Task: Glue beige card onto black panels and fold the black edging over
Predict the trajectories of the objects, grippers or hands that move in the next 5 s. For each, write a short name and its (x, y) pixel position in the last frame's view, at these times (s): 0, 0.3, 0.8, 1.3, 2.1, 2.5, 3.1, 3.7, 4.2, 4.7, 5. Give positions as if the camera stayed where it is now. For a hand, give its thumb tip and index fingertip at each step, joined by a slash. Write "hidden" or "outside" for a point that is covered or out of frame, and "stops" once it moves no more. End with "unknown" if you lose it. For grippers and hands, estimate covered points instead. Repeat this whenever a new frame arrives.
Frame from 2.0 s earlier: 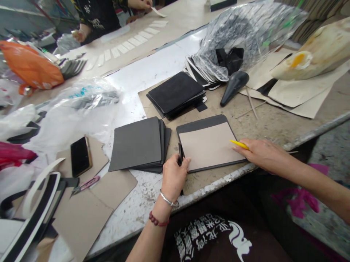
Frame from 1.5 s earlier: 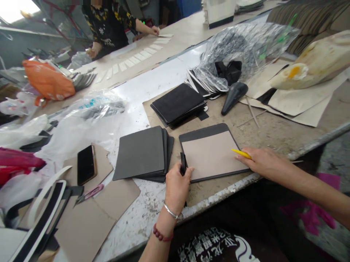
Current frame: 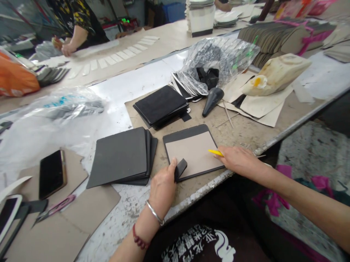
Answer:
yellow-handled glue brush: (220, 154) (219, 156) (211, 158) (245, 145) (211, 164) (242, 160) (200, 173) (244, 164) (252, 181) (223, 195) (234, 195)
bunch of black edging strips: (179, 170) (191, 177) (195, 175) (177, 175) (176, 196) (176, 195) (176, 197) (177, 197) (174, 209) (191, 215) (187, 208)
left hand: (168, 174)/(174, 159) (183, 169)/(191, 158) (186, 175)/(197, 158) (170, 179)/(178, 164) (168, 196)/(174, 178) (167, 195)/(174, 179) (166, 200)/(174, 181) (165, 198)/(175, 181) (183, 200)/(192, 196) (206, 224)/(206, 216) (199, 212)/(204, 218)
right hand: (217, 155)/(219, 155) (221, 155)/(219, 157) (213, 157)/(214, 158) (234, 147)/(238, 152) (208, 156)/(210, 161) (239, 153)/(239, 156) (195, 164)/(196, 168) (240, 157)/(240, 159) (235, 172)/(229, 175) (199, 200)/(211, 204) (210, 195)/(223, 201)

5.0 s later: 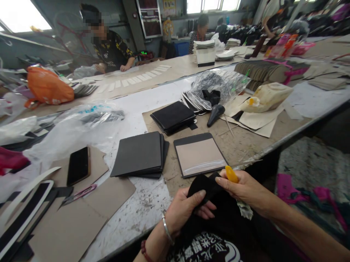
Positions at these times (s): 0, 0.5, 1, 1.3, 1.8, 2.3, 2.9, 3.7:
yellow-handled glue brush: (234, 178) (236, 158) (233, 170) (237, 172) (229, 157) (230, 160) (231, 160) (228, 161)
black edging strip: (214, 183) (209, 171) (210, 180) (207, 186) (201, 164) (203, 166) stops
bunch of black edging strips: (197, 191) (176, 167) (194, 184) (178, 190) (177, 158) (180, 159) stops
left hand: (207, 190)/(211, 201) (187, 169)/(183, 177) (209, 193)/(206, 193) (191, 193)/(188, 198) (189, 163)/(179, 168) stops
right hand: (215, 176)/(226, 185) (222, 157)/(232, 165) (213, 171)/(217, 181) (220, 171)/(230, 181) (219, 157)/(226, 161) (220, 160)/(228, 165) stops

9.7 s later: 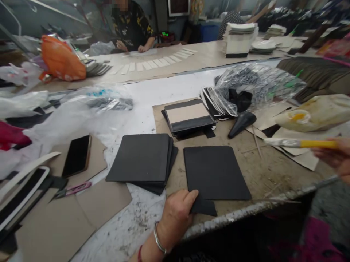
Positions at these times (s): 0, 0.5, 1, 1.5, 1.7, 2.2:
yellow-handled glue brush: hidden (215, 167) (224, 200) (257, 198) (287, 202) (269, 177)
bunch of black edging strips: (201, 207) (194, 221) (193, 220) (195, 221) stops
left hand: (186, 205)/(198, 193) (181, 211)/(193, 199) (179, 212)/(192, 200) stops

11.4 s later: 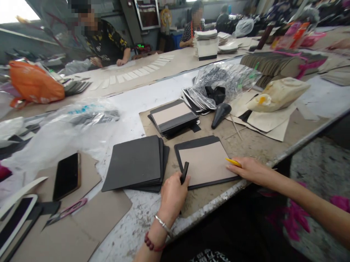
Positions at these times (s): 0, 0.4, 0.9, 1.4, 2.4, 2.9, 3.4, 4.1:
yellow-handled glue brush: (236, 163) (235, 164) (236, 164) (236, 164) (234, 164) (232, 165) (234, 161) (237, 156)
bunch of black edging strips: (184, 175) (184, 175) (183, 174) (184, 174) (183, 174) (185, 174) (186, 174) (202, 189)
left hand: (187, 176)/(186, 184) (187, 176)/(186, 184) (187, 176)/(186, 183) (188, 177)/(186, 185) (188, 177)/(187, 185) (189, 177)/(187, 185) (186, 180)/(183, 181) (190, 184)/(206, 173)

